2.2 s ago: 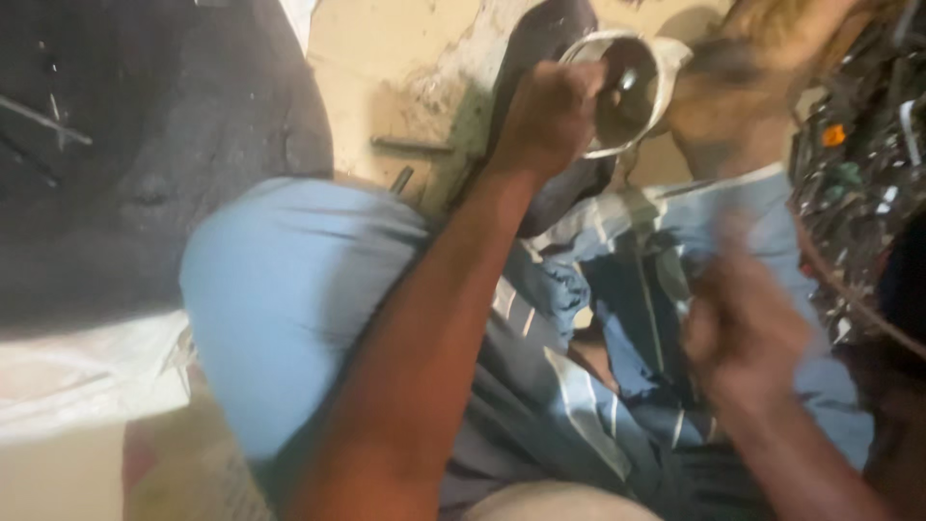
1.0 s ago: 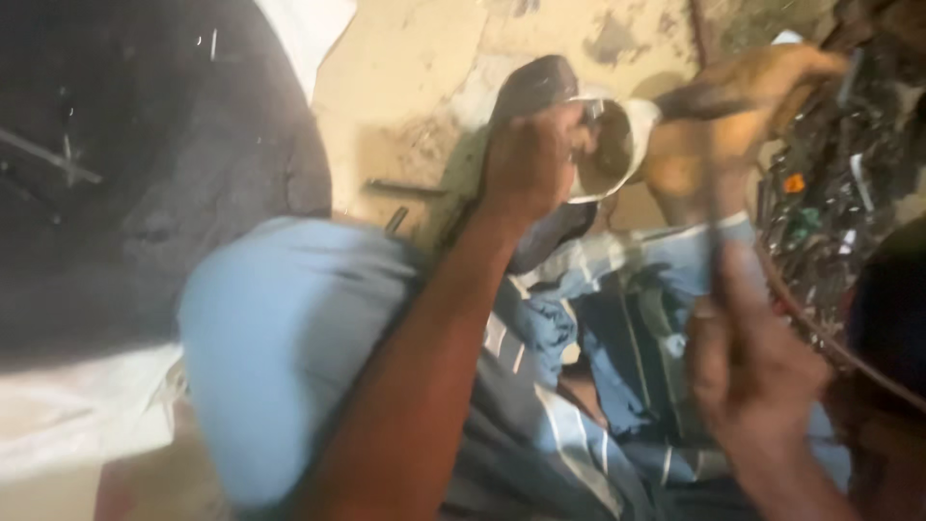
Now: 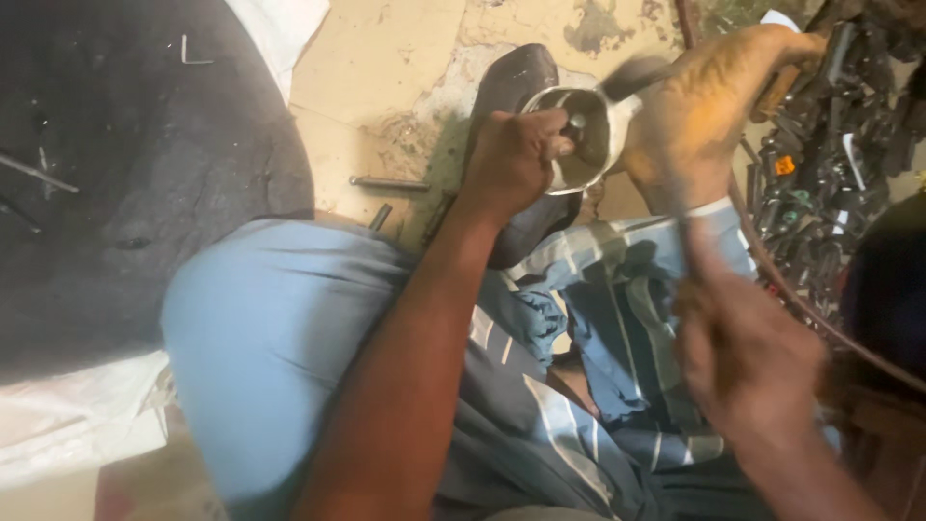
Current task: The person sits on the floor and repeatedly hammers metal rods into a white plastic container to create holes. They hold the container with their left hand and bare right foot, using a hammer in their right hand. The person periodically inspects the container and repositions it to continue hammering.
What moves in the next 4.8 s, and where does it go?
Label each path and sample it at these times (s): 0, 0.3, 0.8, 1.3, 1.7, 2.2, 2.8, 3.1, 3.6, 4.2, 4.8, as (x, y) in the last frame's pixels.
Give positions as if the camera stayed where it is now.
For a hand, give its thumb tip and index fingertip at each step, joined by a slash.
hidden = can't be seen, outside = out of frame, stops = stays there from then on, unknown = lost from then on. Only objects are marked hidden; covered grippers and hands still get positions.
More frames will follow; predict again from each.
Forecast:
small dark-handled hammer: (673, 181) (692, 165) (622, 172) (617, 169) (705, 129) (656, 176) (677, 159) (728, 147) (682, 166) (682, 134) (765, 188)
short metal punch rod: (574, 126) (571, 123) (554, 130) (562, 117) (572, 117) (569, 126) (578, 121) (583, 114) (581, 116) (579, 86) (577, 106)
left hand: (564, 129)/(559, 133) (566, 112)/(564, 119) (571, 132)/(555, 132) (569, 128)/(554, 138) (567, 112)/(560, 101) (566, 102)/(572, 102) (569, 116)/(573, 109) (578, 112)/(568, 103) (581, 94)/(565, 106) (563, 107)/(565, 121) (565, 99)/(576, 88)
right hand: (722, 296)/(702, 238) (685, 282)/(697, 229) (676, 303)/(677, 229) (645, 300)/(642, 220) (675, 290)/(692, 222) (682, 281)/(681, 231) (676, 285)/(703, 211) (701, 281)/(700, 222) (674, 269)/(704, 202) (664, 291)/(696, 215) (725, 306)/(773, 254)

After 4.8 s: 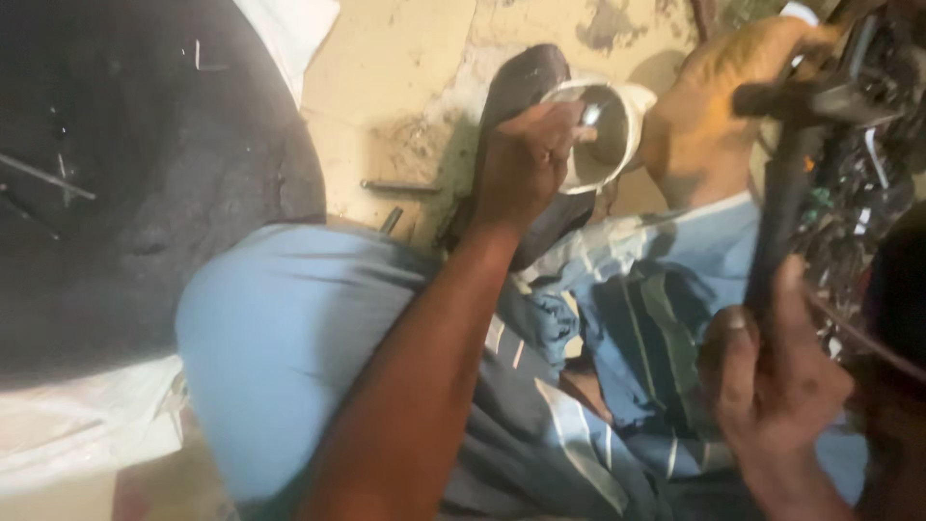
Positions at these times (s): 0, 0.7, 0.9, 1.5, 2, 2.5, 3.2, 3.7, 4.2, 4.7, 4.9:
white embossed container: (596, 135) (596, 135) (596, 135) (596, 135) (596, 135) (596, 135) (603, 116) outside outside outside outside
small dark-handled hammer: (781, 195) (642, 172) (660, 166) (667, 185) (623, 366) (597, 493) (585, 509) hidden hidden hidden hidden
short metal punch rod: (589, 117) (580, 110) (593, 92) (591, 125) (499, 74) (633, 207) (559, 107) outside outside outside outside
left hand: (576, 110)/(587, 100) (576, 126)/(572, 130) (576, 125)/(567, 132) (586, 116)/(582, 112) (513, 88)/(507, 103) (614, 231)/(637, 207) (591, 127)/(586, 129) outside outside outside outside
right hand: (743, 315)/(792, 262) (672, 305)/(679, 231) (680, 304)/(683, 225) (677, 257)/(692, 184) (647, 451)/(650, 394) (705, 449)/(730, 391) (703, 481)/(765, 406) outside outside outside/(742, 497) outside/(717, 493)

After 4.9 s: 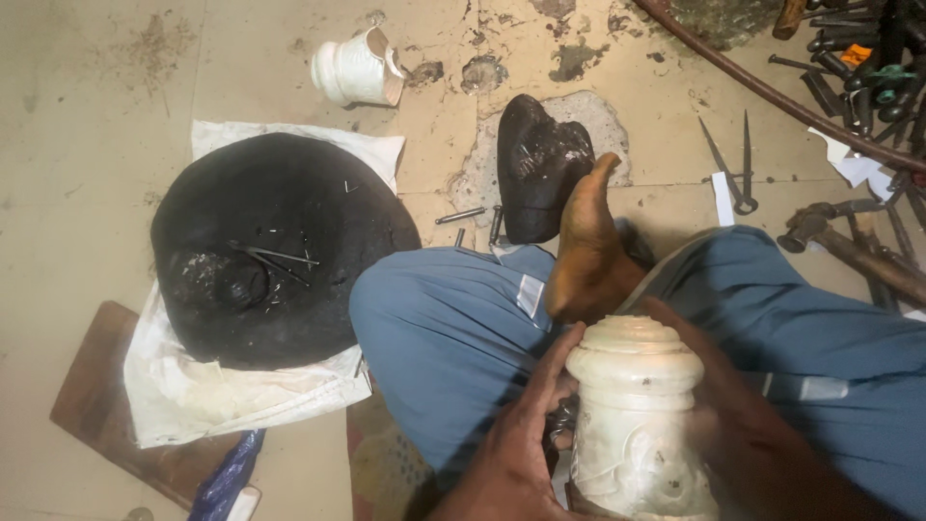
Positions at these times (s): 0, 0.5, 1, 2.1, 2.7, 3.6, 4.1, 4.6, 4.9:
white embossed container: (637, 420) (629, 420) (631, 424) (622, 414) (623, 412) (607, 389) (602, 368) (622, 382) (613, 266)
short metal punch rod: (561, 431) (546, 425) (546, 427) (546, 411) (545, 406) (529, 393) (525, 392) hidden hidden
left hand: (618, 519)/(570, 331) (611, 516)/(544, 333) (611, 500)/(545, 339) (602, 502)/(539, 333) (611, 510)/(541, 325) (607, 487)/(535, 311) (598, 460)/(527, 311) (598, 479)/(582, 316) (536, 312)/(516, 243)
right hand: (694, 390)/(651, 335) (711, 392)/(673, 336) unknown

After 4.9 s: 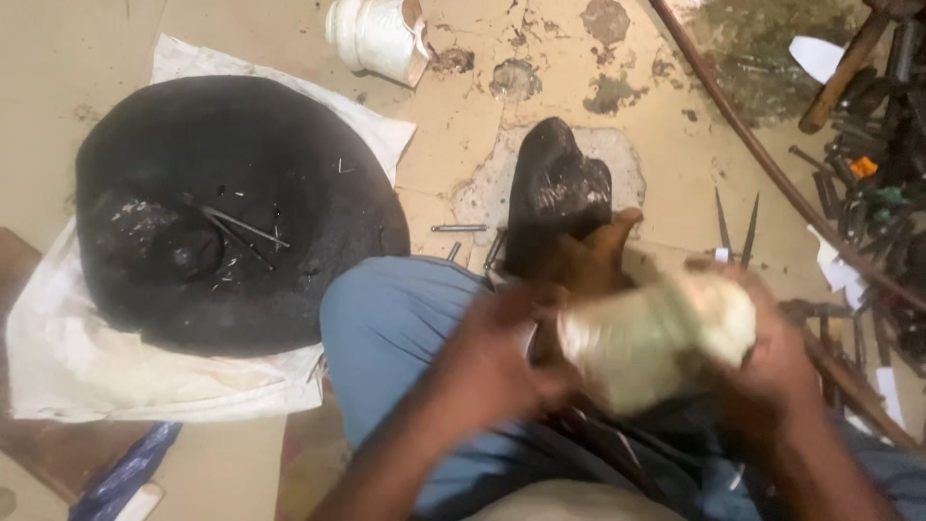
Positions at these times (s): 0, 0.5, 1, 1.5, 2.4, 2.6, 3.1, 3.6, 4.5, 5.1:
white embossed container: (654, 340) (593, 172) (586, 180) (574, 189) (582, 190) (576, 197) (524, 182) stops
small dark-handled hammer: hidden hidden hidden hidden hidden hidden (508, 418) (569, 400) (590, 171) (548, 180)
short metal punch rod: hidden hidden hidden hidden hidden hidden (488, 171) (525, 169) (528, 165) (537, 165)
left hand: (584, 386)/(567, 298) (533, 199)/(530, 163) (525, 191)/(521, 155) (536, 181)/(539, 152) (528, 189)/(541, 156) (529, 185)/(540, 153) (506, 173)/(502, 166) (526, 181)/(523, 160) (534, 173)/(533, 166) (532, 174)/(536, 168)
right hand: (673, 352)/(695, 274) (613, 198)/(623, 134) (618, 190)/(612, 153) (598, 198)/(583, 151) (602, 175)/(602, 164) (596, 173)/(596, 159) (569, 179)/(522, 173) (601, 233)/(645, 188) (630, 256)/(623, 203) (598, 260)/(567, 206)

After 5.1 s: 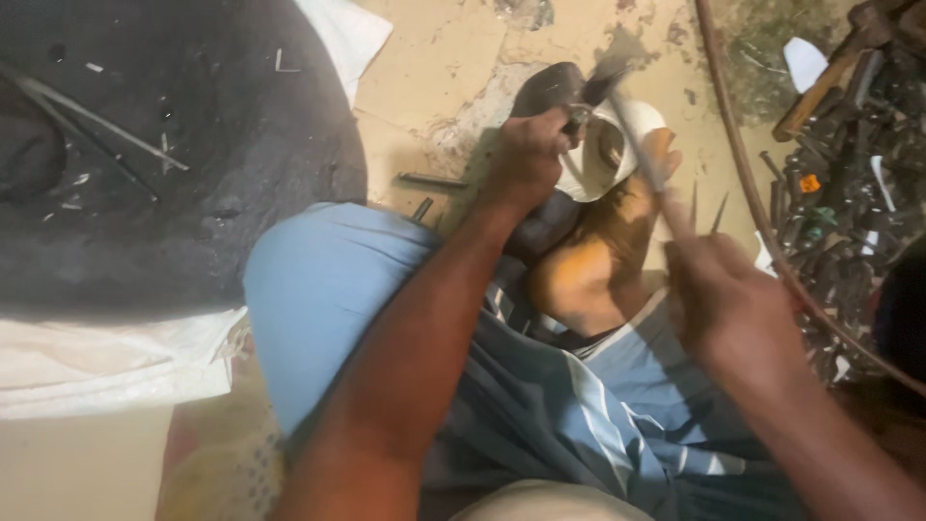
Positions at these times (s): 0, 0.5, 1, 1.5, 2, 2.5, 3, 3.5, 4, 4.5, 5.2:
small dark-handled hammer: (642, 156) (680, 107) (684, 101) (668, 119) (631, 138) (631, 141) (620, 146) (723, 160) (661, 176) (726, 144) (625, 163)
short metal punch rod: (574, 120) (574, 115) (575, 117) (571, 127) (561, 134) (564, 132) (567, 129) (548, 125) (569, 139) (580, 126) (564, 137)
right hand: (678, 270)/(674, 201) (686, 258)/(677, 210) (698, 244)/(704, 197) (706, 232)/(710, 172) (694, 239)/(683, 176) (701, 244)/(689, 202) (694, 249)/(681, 201) (711, 274)/(747, 207) (705, 286)/(714, 236) (707, 285)/(710, 253) (685, 267)/(682, 219)

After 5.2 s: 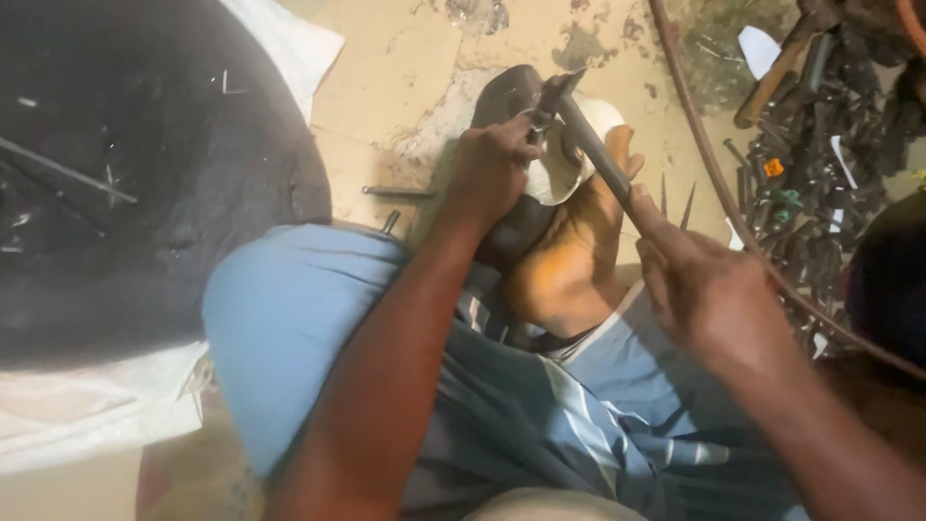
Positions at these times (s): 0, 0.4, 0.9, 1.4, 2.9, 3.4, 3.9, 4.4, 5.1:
small dark-handled hammer: (596, 152) (687, 99) (636, 121) (609, 134) (604, 148) (642, 137) (624, 147) (731, 235) (740, 307)
short metal punch rod: (535, 130) (544, 122) (535, 135) (523, 141) (544, 127) (546, 120) (548, 120) (385, 49) (388, 101)
left hand: (536, 130)/(550, 119) (535, 136)/(540, 130) (538, 141)/(542, 121) (536, 143)/(541, 125) (541, 139)/(545, 126) (543, 148)/(539, 141) (545, 149)/(541, 143) (407, 82)/(403, 81) (416, 187)/(411, 186)
right hand: (663, 254)/(656, 205) (694, 236)/(700, 190) (684, 236)/(687, 179) (661, 232)/(661, 173) (676, 255)/(677, 189) (673, 254)/(675, 190) (681, 257)/(667, 191) (730, 335)/(755, 286) (713, 382)/(738, 344)

